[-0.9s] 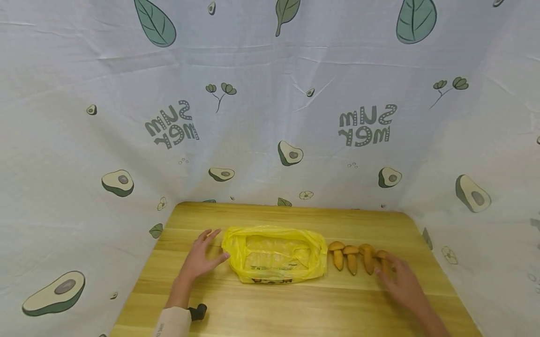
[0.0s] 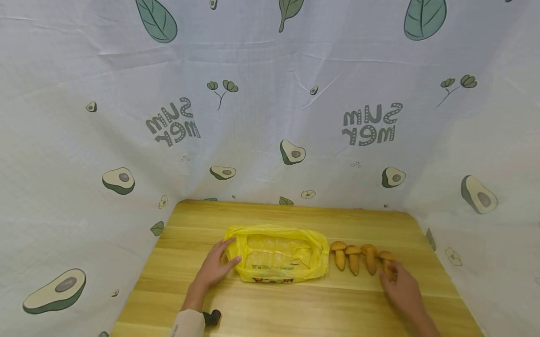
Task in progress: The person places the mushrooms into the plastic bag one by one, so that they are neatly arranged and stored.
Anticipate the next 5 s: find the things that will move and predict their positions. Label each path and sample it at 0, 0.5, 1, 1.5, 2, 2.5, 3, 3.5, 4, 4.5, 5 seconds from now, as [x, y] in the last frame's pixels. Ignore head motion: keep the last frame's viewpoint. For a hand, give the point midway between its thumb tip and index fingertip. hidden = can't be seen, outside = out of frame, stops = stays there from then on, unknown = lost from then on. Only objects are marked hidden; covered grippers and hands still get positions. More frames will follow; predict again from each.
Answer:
orange-yellow mushroom: [387, 262] [386, 261] [386, 260] [387, 261] [380, 257] [369, 251] [356, 246] [342, 243] [329, 241] [316, 242] [303, 244]
right hand: [397, 271] [397, 267] [397, 268] [398, 269] [390, 264] [379, 258] [367, 254] [353, 250] [338, 249] [325, 249] [312, 251]

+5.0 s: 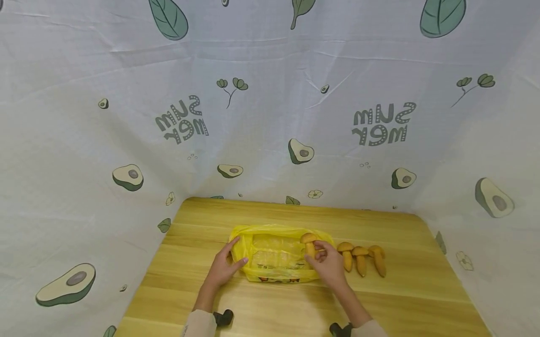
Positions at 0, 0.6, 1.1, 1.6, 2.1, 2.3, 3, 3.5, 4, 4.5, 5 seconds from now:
orange-yellow mushroom: [310, 244] [293, 245] [282, 247] [270, 247] [263, 248] [261, 249] stops
right hand: [319, 251] [302, 251] [290, 252] [277, 254] [270, 254] [268, 254] [271, 256] [305, 251] [339, 246] [360, 251] [373, 255]

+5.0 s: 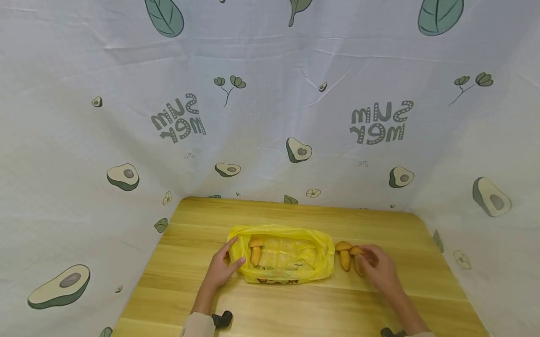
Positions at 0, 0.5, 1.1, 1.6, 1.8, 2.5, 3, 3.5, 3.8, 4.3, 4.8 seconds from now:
orange-yellow mushroom with narrow cap: [376, 256] [376, 256] [376, 256] [376, 256] [377, 256] [377, 258] [377, 255] [376, 251] [371, 248] [365, 244] [355, 242]
right hand: [371, 254] [376, 258] [387, 261] [387, 262] [388, 262] [388, 265] [388, 262] [386, 258] [382, 255] [375, 252] [364, 249]

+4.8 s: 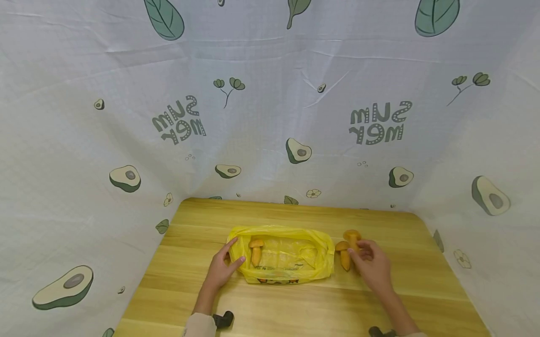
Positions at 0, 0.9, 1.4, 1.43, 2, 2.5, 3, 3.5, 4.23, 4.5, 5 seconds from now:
orange-yellow mushroom with narrow cap: [354, 241] [325, 234] [312, 235] [310, 235] [298, 236] [291, 238] [280, 243] [274, 247] [270, 248] [270, 250] [270, 253]
right hand: [364, 249] [336, 243] [321, 244] [320, 244] [307, 244] [299, 246] [288, 251] [282, 255] [278, 257] [278, 258] [286, 258]

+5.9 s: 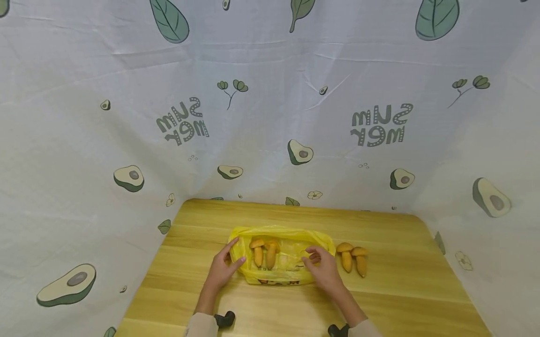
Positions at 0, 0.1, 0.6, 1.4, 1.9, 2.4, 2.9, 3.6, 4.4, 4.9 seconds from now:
right hand: [314, 257] [318, 257] [333, 255] [350, 256] [358, 259] [363, 259] [369, 263] [371, 266] stops

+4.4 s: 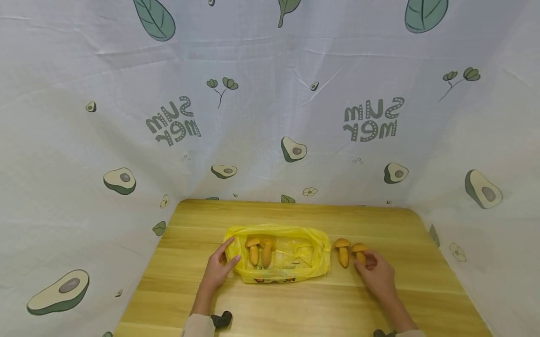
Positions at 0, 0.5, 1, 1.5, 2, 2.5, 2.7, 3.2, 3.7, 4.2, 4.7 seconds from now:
orange-yellow mushroom: [360, 255] [361, 255] [358, 255] [355, 251] [347, 247] [335, 243] [329, 242] [317, 242] [306, 242] [296, 245] [286, 248]
right hand: [370, 260] [371, 261] [368, 259] [364, 256] [356, 252] [344, 249] [339, 249] [325, 248] [314, 248] [304, 250] [294, 252]

